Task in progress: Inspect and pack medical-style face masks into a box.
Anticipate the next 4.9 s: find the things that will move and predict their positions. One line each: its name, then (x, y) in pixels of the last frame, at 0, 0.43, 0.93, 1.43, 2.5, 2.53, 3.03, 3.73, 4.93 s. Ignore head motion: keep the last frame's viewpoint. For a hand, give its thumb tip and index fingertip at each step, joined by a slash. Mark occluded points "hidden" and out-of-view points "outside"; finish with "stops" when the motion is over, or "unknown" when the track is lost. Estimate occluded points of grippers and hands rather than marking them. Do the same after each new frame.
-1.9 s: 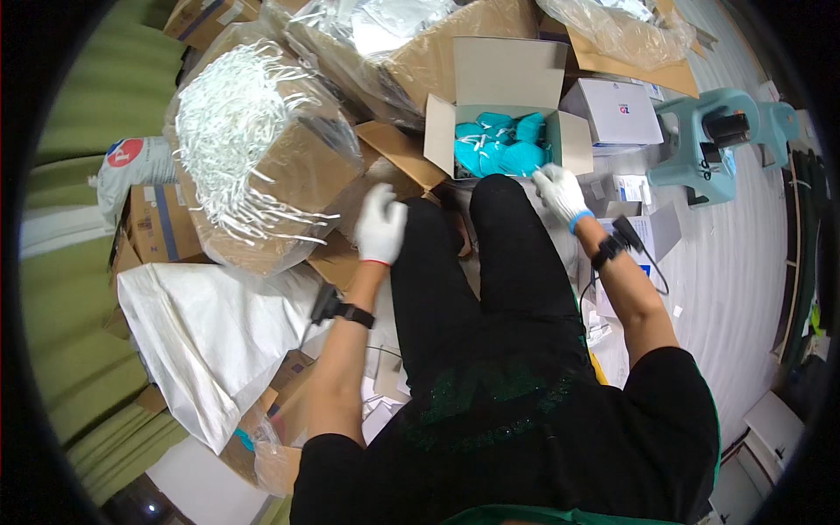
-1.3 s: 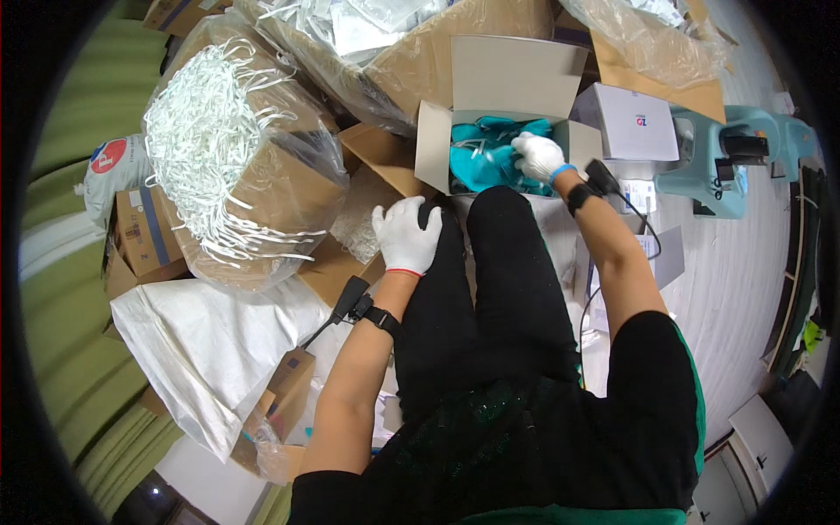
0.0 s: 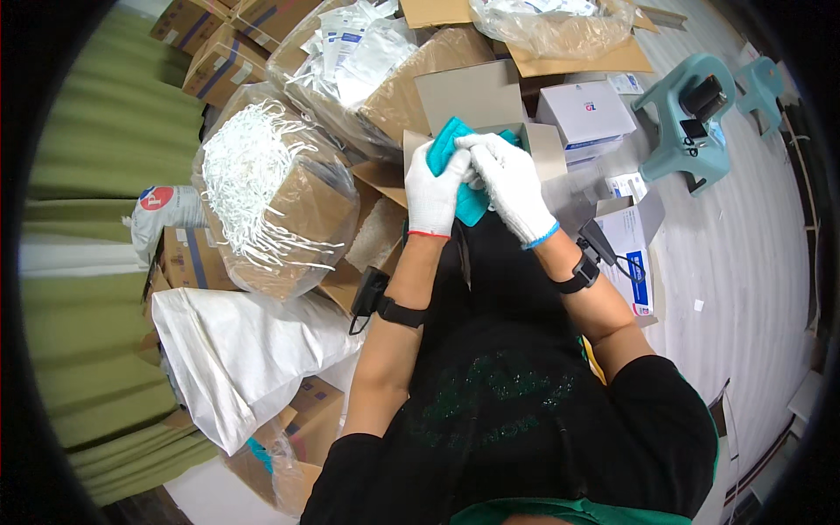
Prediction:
bunch of teal face masks: (459, 168) (461, 171) (417, 157) (445, 180) (371, 191) (366, 194) (410, 210) (175, 402) hidden
bundle of white elastic mask straps: hidden (502, 212) (461, 222) (481, 172) (426, 248) (423, 254) (425, 169) (554, 159) (403, 134)
left hand: (453, 148)/(447, 142) (437, 148)/(444, 135) (404, 156)/(406, 153) (467, 199)/(468, 190) (342, 198)/(348, 189) (338, 200)/(344, 192) (422, 203)/(419, 199) (187, 409)/(184, 418) (386, 175)/(403, 172)
right hand: (472, 149)/(464, 144) (487, 158)/(479, 148) (448, 177)/(451, 203) (484, 126)/(484, 129) (412, 199)/(409, 218) (409, 212)/(409, 229) (416, 161)/(425, 170) (543, 154)/(540, 151) (376, 81)/(370, 104)

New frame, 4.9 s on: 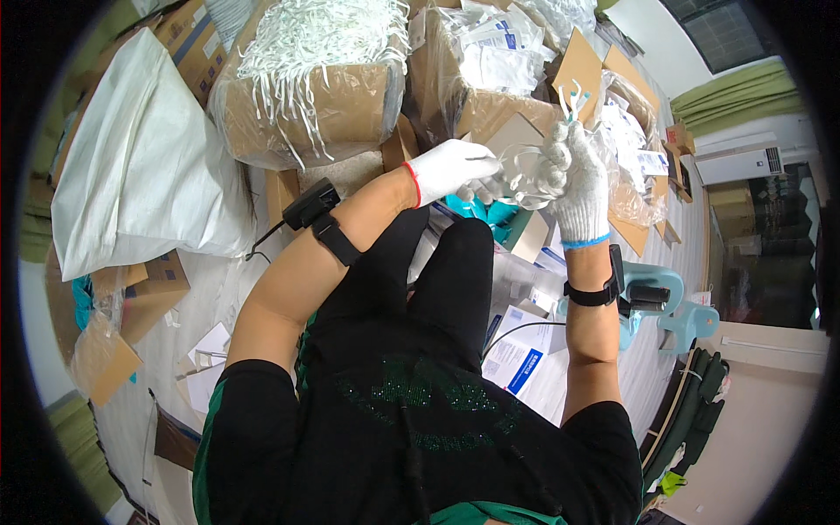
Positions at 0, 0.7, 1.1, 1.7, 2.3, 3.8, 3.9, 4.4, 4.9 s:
bundle of white elastic mask straps: (546, 164) (526, 163) (497, 271) (604, 165) (534, 179) (541, 227) (531, 227) (479, 281) (529, 256)
left hand: (494, 167)/(500, 177) (506, 214)/(493, 218) (475, 290)/(478, 281) (326, 163)/(320, 142) (500, 196)/(507, 192) (488, 184)/(503, 188) (503, 200)/(512, 221) (474, 286)/(460, 297) (346, 168)/(343, 152)
right hand: (579, 127)/(560, 130) (538, 153)/(529, 153) (488, 288)/(511, 284) (612, 160)/(605, 185) (558, 127)/(558, 151) (587, 150)/(591, 192) (578, 146)/(583, 185) (475, 290)/(483, 296) (517, 249)/(520, 249)

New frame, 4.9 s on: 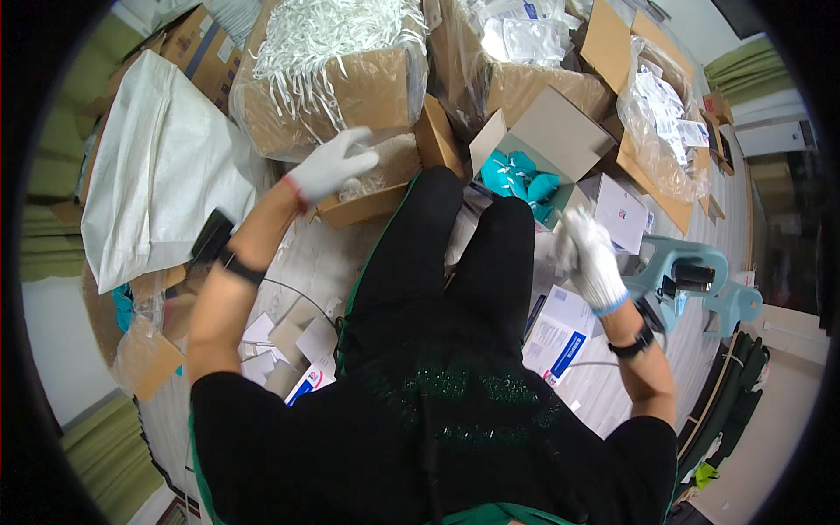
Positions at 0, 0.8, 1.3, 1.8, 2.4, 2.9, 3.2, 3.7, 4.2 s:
bundle of white elastic mask straps: (568, 239) (445, 197) outside hidden hidden hidden hidden hidden hidden
bunch of teal face masks: hidden hidden hidden (551, 181) (526, 174) (540, 167) (579, 168) (607, 213) (603, 232)
bundle of white elastic mask straps: hidden hidden hidden hidden hidden hidden (563, 122) (572, 187) (556, 255)
left hand: (371, 156)/(369, 140) (440, 193)/(438, 189) outside (422, 142)/(422, 165) (461, 175)/(451, 179) (469, 175)/(457, 180) (473, 172)/(463, 159) (549, 225)/(550, 212) (562, 215)/(564, 210)
right hand: (555, 231)/(559, 231) (473, 188)/(434, 191) (522, 249)/(502, 249) (557, 229)/(547, 228) (520, 186)/(528, 184) (511, 170)/(513, 170) (585, 176)/(586, 183) (620, 223)/(627, 213) (618, 200)/(617, 166)

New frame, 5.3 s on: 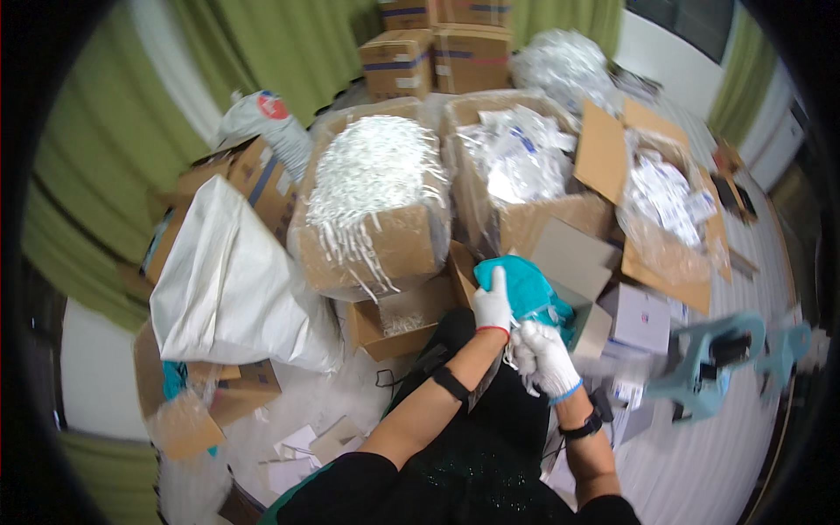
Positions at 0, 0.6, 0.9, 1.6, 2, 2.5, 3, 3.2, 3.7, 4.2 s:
bunch of teal face masks: (517, 287) (519, 350) (518, 341) (521, 304) (501, 291) (498, 287) (462, 324) (449, 367) (229, 257) hidden
bundle of white elastic mask straps: (528, 357) (601, 277) (589, 291) (546, 336) (532, 305) (519, 307) (502, 293) (589, 283) (591, 395) (552, 302)
left hand: (500, 265)/(505, 283) (535, 355)/(541, 335) (518, 320)/(540, 320) (497, 306)/(523, 317) (482, 266)/(484, 268) (507, 284)/(501, 288) (475, 325)/(476, 329) (445, 350)/(445, 352) (226, 265)/(219, 271) (327, 275)/(331, 265)
right hand: (528, 322)/(519, 341) (602, 256)/(595, 257) (539, 313)/(519, 303) (548, 310)/(546, 305) (530, 286)/(523, 286) (540, 277)/(536, 281) (501, 281)/(497, 292) (587, 277)/(582, 277) (590, 377)/(587, 378) (567, 269)/(557, 271)

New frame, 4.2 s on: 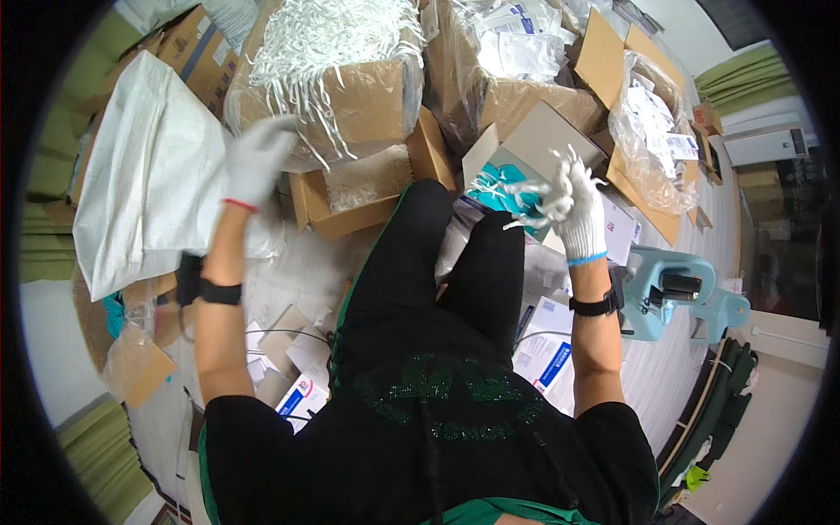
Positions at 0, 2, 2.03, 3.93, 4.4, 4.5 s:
bundle of white elastic mask straps: (555, 194) (603, 260) (602, 254) (484, 224) (395, 186) (371, 155)
left hand: (288, 134)/(293, 122) (521, 216)/(533, 226) (528, 217)/(540, 230) (490, 235)/(467, 200) (403, 183)/(408, 190) (379, 156)/(379, 166)
right hand: (577, 165)/(566, 164) (649, 196)/(651, 227) (646, 192)/(649, 222) (513, 193)/(480, 202) (466, 227)/(442, 213) (483, 242)/(446, 237)

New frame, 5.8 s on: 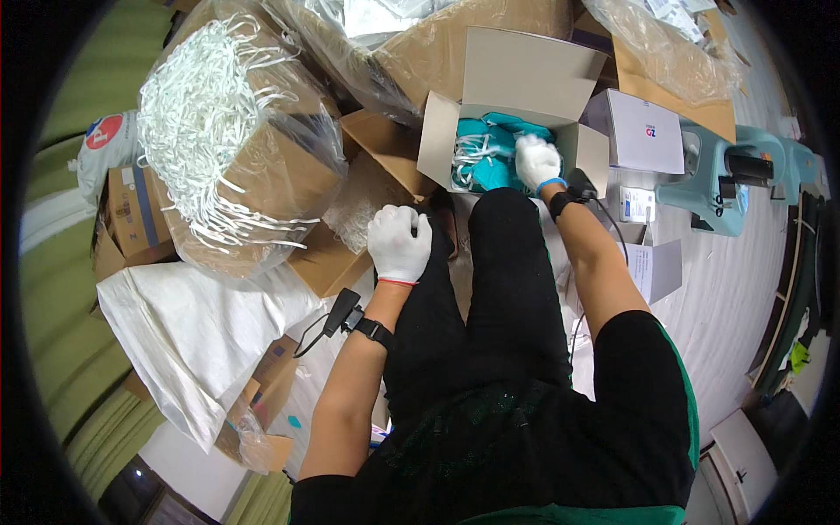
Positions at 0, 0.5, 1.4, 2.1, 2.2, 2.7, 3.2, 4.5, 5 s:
bunch of teal face masks: (520, 139) (510, 143) (555, 133) (537, 241) (531, 245) (517, 256) (474, 206) (517, 351) (394, 240)
bundle of white elastic mask straps: hidden hidden (528, 158) (515, 269) (523, 267) (565, 255) (491, 265) (514, 405) (466, 306)
left hand: (421, 216)/(413, 224) (422, 217)/(412, 225) (437, 203)/(430, 212) (509, 225)/(504, 205) (542, 251)/(534, 235) (496, 266)/(499, 238) (474, 219)/(467, 193) (479, 331)/(504, 364) (354, 234)/(349, 218)
right hand: (524, 153)/(523, 146) (509, 149)/(509, 146) (593, 118)/(589, 116) (583, 211)/(580, 200) (560, 200)/(554, 191) (577, 209)/(579, 171) (510, 226)/(504, 241) (524, 339)/(481, 307) (474, 245)/(461, 261)

